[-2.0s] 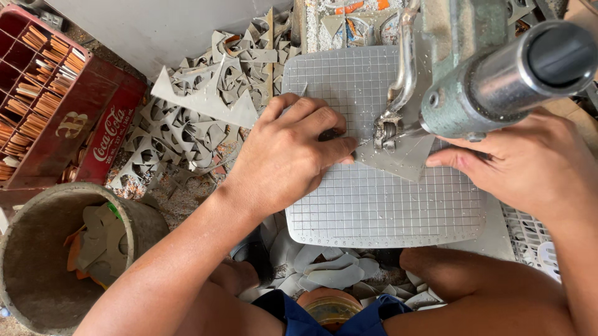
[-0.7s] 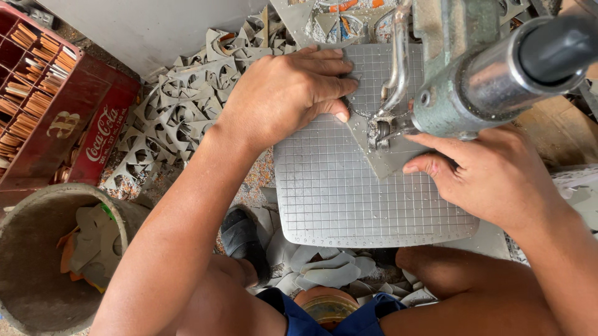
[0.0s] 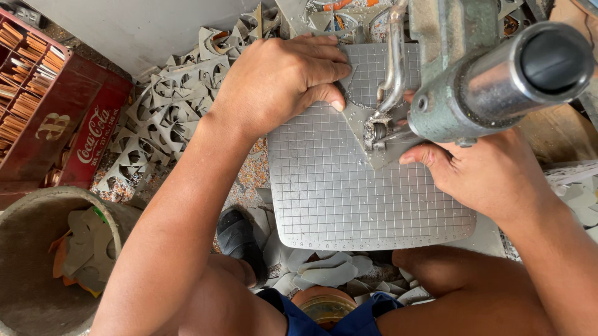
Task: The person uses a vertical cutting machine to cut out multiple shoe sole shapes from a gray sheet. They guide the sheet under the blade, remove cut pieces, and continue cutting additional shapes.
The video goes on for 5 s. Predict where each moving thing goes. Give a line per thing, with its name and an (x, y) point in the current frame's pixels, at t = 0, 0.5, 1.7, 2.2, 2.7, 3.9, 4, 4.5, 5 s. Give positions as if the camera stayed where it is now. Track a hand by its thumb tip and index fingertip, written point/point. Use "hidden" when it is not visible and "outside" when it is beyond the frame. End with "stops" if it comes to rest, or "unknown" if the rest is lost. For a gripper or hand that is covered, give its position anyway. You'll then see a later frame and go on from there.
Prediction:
gray sheet piece: (397, 147) (397, 141) hidden (415, 186) (393, 209) (395, 206) (397, 206) (392, 196) (392, 190)
long gray offcut strip: (299, 21) (298, 17) (332, 38) (226, 49) (207, 81) stops
left hand: (342, 103)/(344, 69) (344, 95)/(342, 58) (305, 47)/(292, 17) (288, 127)/(282, 122) (356, 215)/(347, 154) (355, 207)/(345, 147) (357, 207)/(346, 148) (371, 224)/(350, 158) (370, 216)/(349, 150)
right hand: (404, 155)/(407, 119) (411, 139)/(410, 118) (417, 116)/(410, 84) (397, 216)/(416, 178) (378, 237)/(390, 171) (400, 193)/(392, 157) (403, 197)/(403, 158) (389, 254)/(400, 186) (394, 233)/(396, 179)

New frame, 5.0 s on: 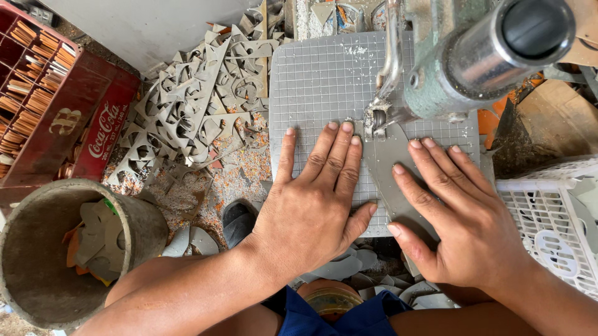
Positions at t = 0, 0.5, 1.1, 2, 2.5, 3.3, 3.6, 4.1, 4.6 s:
gray sheet piece: (394, 182) (393, 176) (394, 171) (395, 165) (396, 160) (390, 154) (389, 150) (387, 147) (407, 157)
left hand: (372, 208)/(351, 142) (372, 198)/(350, 132) (370, 184)/(351, 122) (368, 168)/(352, 112) (364, 155)/(352, 100) (349, 140)/(364, 87) (351, 135)/(368, 82) (354, 122)/(373, 73) (357, 188)/(358, 165)
right hand: (396, 225)/(398, 171) (395, 217)/(397, 164) (393, 204)/(399, 151) (390, 193)/(397, 136) (395, 182)/(400, 135) (392, 166)/(397, 122) (392, 163)/(399, 111) (392, 160)/(406, 105) (406, 219)/(424, 154)

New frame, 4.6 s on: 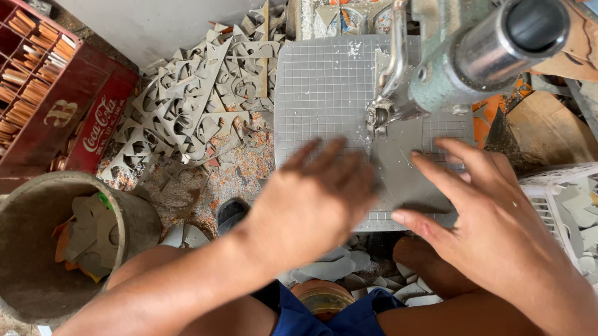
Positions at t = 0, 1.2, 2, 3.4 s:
gray sheet piece: (404, 159) (396, 151) (394, 147) (398, 134)
left hand: (355, 187)/(357, 165) (366, 196)/(362, 167) (365, 179)/(357, 156) (354, 146)/(346, 128)
right hand: (402, 219)/(419, 157) (389, 207)/(405, 156) (384, 192)/(402, 141) (374, 165)/(402, 127)

